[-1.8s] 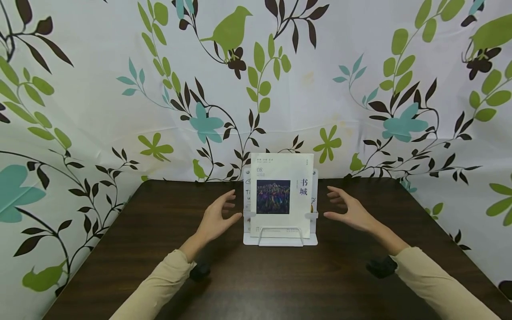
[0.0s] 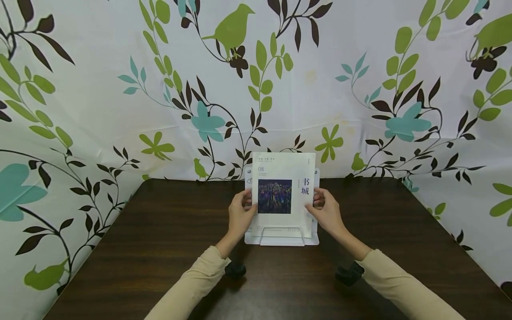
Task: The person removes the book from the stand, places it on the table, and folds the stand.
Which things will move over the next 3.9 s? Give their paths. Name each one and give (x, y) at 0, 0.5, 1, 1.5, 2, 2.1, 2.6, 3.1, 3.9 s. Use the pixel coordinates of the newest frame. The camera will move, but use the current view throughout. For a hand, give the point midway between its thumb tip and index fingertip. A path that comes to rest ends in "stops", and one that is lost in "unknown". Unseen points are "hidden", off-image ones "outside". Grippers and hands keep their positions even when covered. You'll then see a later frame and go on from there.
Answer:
white book with dark blue cover picture: (282, 195) (283, 195) (282, 195) (282, 195) (282, 195) (282, 195) (281, 194) (281, 191) (282, 178)
left hand: (251, 198) (251, 199) (250, 200) (250, 202) (250, 201) (250, 201) (250, 200) (249, 199) (249, 186)
right hand: (310, 200) (311, 200) (311, 200) (310, 200) (309, 200) (309, 199) (309, 198) (309, 195) (312, 182)

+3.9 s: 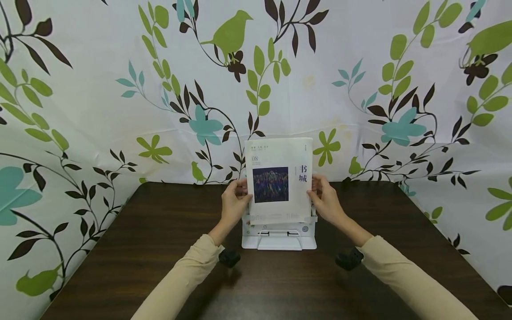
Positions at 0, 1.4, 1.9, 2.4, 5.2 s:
white book with dark blue cover picture: (279, 181) (292, 186) (304, 208) (321, 228) (364, 251)
left hand: (247, 189) (258, 192) (270, 212) (288, 230) (332, 256)
right hand: (309, 185) (324, 188) (335, 208) (351, 228) unknown

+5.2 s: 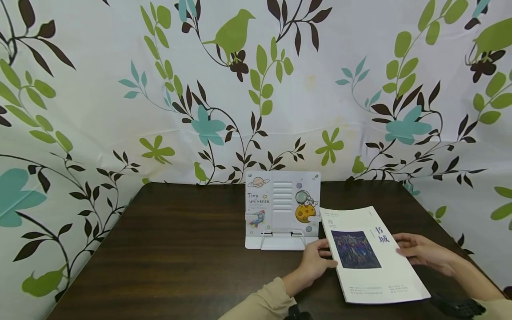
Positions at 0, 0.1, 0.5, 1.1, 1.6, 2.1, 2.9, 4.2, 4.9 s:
left hand: (336, 256) (336, 255) (338, 256) (340, 257) (341, 259) (341, 261) (335, 257) (242, 196) (245, 200)

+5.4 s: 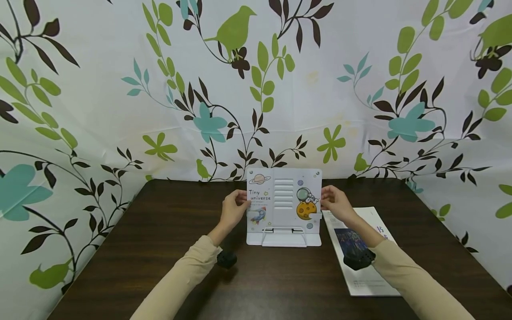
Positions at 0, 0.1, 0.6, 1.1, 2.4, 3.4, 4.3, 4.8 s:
white folding book stand with space cartoons: (283, 207) (283, 207) (284, 207) (284, 212) (282, 221) stops
left hand: (247, 200) (247, 200) (246, 202) (247, 213) (254, 237) (245, 197) (248, 203) (248, 207)
right hand: (321, 199) (321, 199) (321, 198) (319, 197) (307, 192) (307, 233) (298, 238) (297, 237)

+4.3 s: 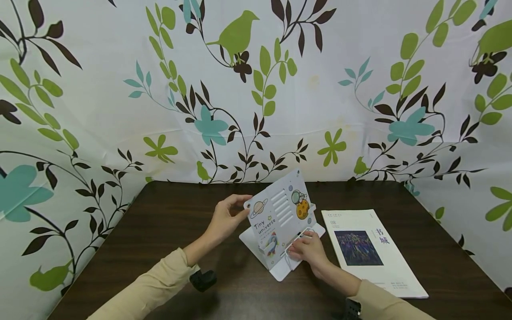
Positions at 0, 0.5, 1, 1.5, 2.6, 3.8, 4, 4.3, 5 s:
left hand: (248, 206) (249, 211) (255, 219) (267, 226) (277, 229) (262, 237) (264, 240) (265, 242) (265, 244)
right hand: (298, 242) (297, 241) (299, 237) (301, 231) (305, 229) (289, 237) stops

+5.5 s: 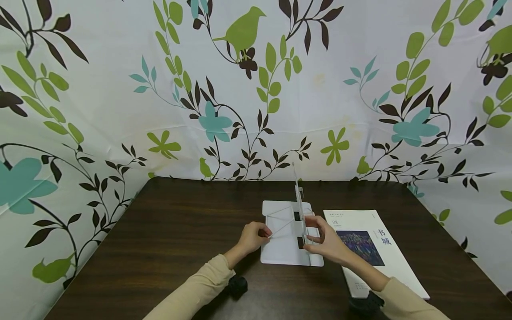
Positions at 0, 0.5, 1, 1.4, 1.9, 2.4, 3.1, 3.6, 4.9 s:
white folding book stand with space cartoons: (297, 220) (301, 221) (300, 221) (299, 222) (298, 221) (297, 221) (291, 220) (286, 220) (278, 229)
left hand: (267, 241) (267, 241) (267, 241) (269, 241) (270, 241) (266, 236) (278, 204) (275, 212) (243, 242)
right hand: (303, 233) (311, 233) (308, 235) (307, 235) (307, 235) (304, 235) (294, 237) (288, 239) (292, 249)

